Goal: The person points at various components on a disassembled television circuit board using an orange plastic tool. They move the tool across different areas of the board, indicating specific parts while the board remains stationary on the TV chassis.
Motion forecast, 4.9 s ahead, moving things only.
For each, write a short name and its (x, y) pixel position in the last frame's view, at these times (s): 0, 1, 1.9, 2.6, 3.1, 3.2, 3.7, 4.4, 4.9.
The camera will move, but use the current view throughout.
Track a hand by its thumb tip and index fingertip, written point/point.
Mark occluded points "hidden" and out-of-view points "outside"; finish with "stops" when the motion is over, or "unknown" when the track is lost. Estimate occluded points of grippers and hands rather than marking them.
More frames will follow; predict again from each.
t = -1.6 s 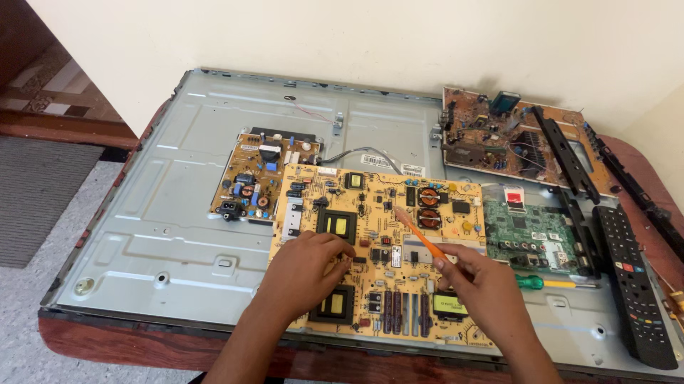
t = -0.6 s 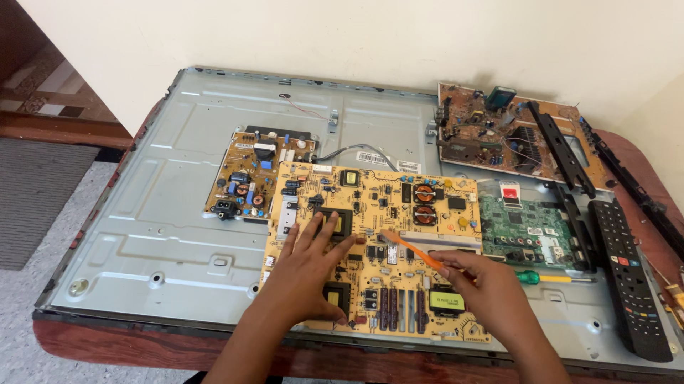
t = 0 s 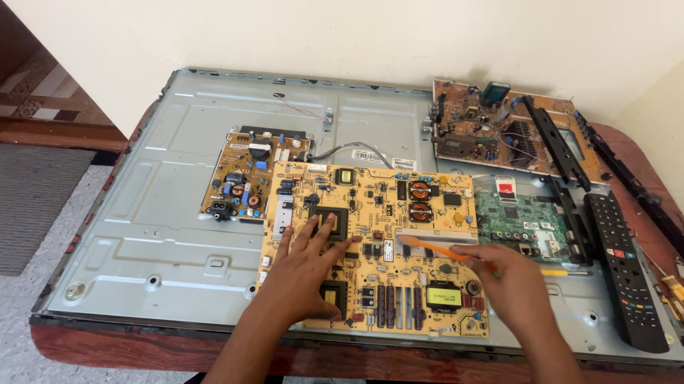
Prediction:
orange toothbrush: (445, 252) (467, 255) (495, 256) (482, 252) (486, 252) (468, 250) (468, 253) (461, 256) (453, 266)
right hand: (465, 260)/(455, 248) (486, 262)/(477, 252) (516, 265)/(505, 253) (497, 259)/(485, 247) (501, 258)/(490, 244) (487, 260)/(476, 249) (485, 261)/(475, 252) (481, 262)/(469, 254) (471, 272)/(460, 261)

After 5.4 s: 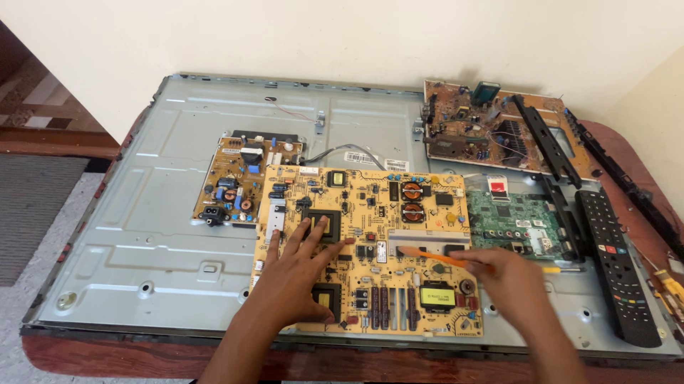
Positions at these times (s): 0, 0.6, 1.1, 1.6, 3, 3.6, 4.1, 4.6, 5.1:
orange toothbrush: (446, 259) (444, 257) (455, 259) (496, 257) (437, 244) (475, 260) (451, 266) (465, 270) (470, 283)
right hand: (467, 265)/(457, 256) (465, 265)/(454, 254) (473, 264)/(463, 256) (512, 264)/(502, 254) (458, 253)/(447, 241) (502, 272)/(492, 263) (470, 275)/(459, 265) (480, 276)/(471, 266) (483, 285)/(478, 277)

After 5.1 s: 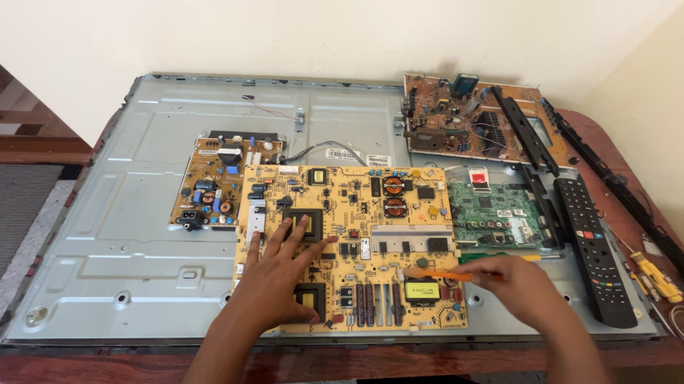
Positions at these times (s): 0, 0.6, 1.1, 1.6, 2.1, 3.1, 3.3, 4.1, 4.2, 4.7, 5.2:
orange toothbrush: (455, 276) (452, 274) (455, 263) (463, 264) (494, 278) (475, 278) (470, 270) (462, 299) (458, 282) (463, 292) (449, 313)
left hand: (314, 327)/(331, 238) (314, 329)/(327, 239) (313, 327)/(328, 237) (313, 327)/(328, 237) (313, 326)/(328, 236) (320, 344)/(329, 235) stops
right hand: (467, 277)/(462, 271) (469, 279)/(460, 269) (473, 268)/(464, 258) (480, 269)/(469, 258) (507, 284)/(497, 278) (491, 285)/(480, 276) (484, 277)/(477, 267) (474, 298)/(460, 288) (475, 292)/(463, 282) (475, 295)/(458, 284) (468, 324)/(447, 308)

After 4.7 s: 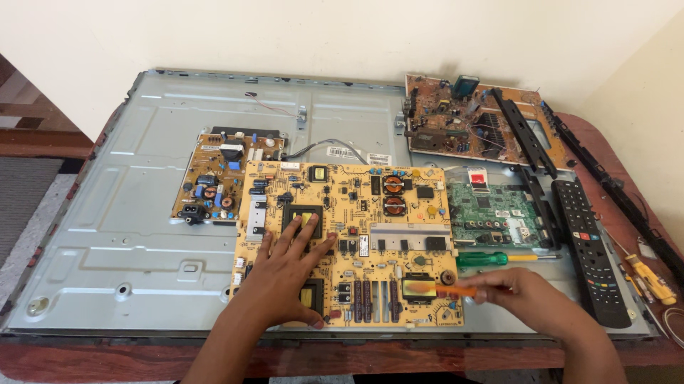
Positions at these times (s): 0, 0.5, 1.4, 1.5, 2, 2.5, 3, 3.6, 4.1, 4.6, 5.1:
orange toothbrush: (462, 291) (448, 311) (476, 313) (482, 316) (495, 326) (487, 306) (484, 288) (490, 301) (498, 306) (497, 310) (471, 282)
right hand: (473, 295)/(457, 283) (466, 323)/(446, 306) (492, 322)/(476, 312) (493, 323)/(478, 313) (508, 334)/(493, 322) (506, 318)/(487, 304) (503, 299)/(492, 288) (511, 306)/(497, 295) (514, 320)/(498, 309) (516, 322)/(490, 303) (484, 291)/(471, 278)

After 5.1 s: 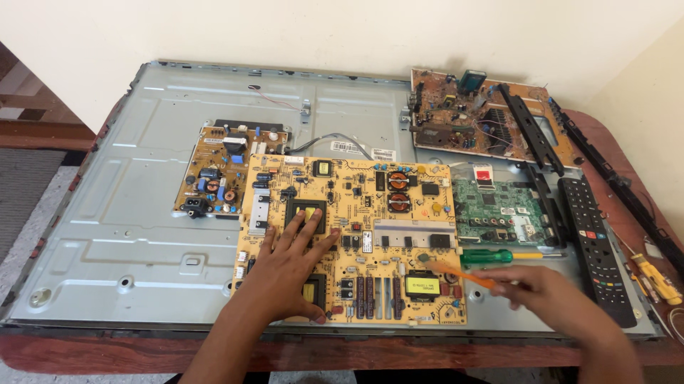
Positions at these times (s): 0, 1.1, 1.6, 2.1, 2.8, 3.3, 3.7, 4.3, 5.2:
orange toothbrush: (477, 279) (468, 274) (468, 245) (427, 236) (440, 229) (431, 232) (434, 228) (431, 219) (429, 208)
right hand: (490, 289)/(477, 276) (482, 281)/(467, 264) (479, 254)/(469, 239) (445, 248)/(431, 236) (450, 246)/(438, 224) (445, 247)/(433, 229) (440, 243)/(436, 222) (438, 232)/(436, 211) (436, 222)/(432, 199)

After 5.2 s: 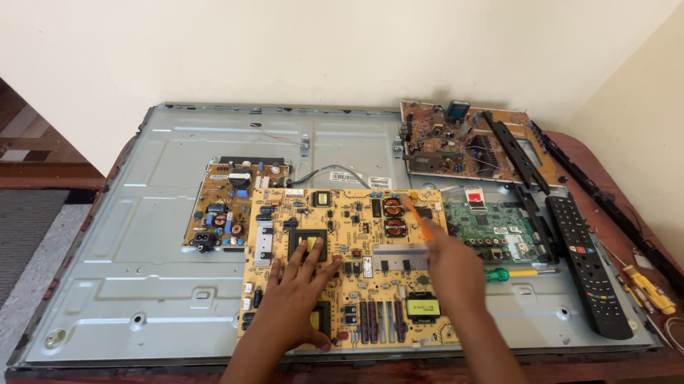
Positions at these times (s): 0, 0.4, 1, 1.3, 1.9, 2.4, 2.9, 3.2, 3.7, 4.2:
orange toothbrush: (424, 229) (423, 227) (445, 222) (391, 223) (425, 220) (450, 222) (451, 232) (432, 243) (431, 235) (432, 242)
right hand: (431, 243)/(426, 221) (426, 240)/(423, 219) (445, 245)/(442, 211) (404, 248)/(394, 217) (439, 245)/(428, 217) (456, 240)/(451, 217) (457, 259)/(454, 226) (444, 272)/(437, 237) (440, 261)/(436, 230) (451, 266)/(437, 236)

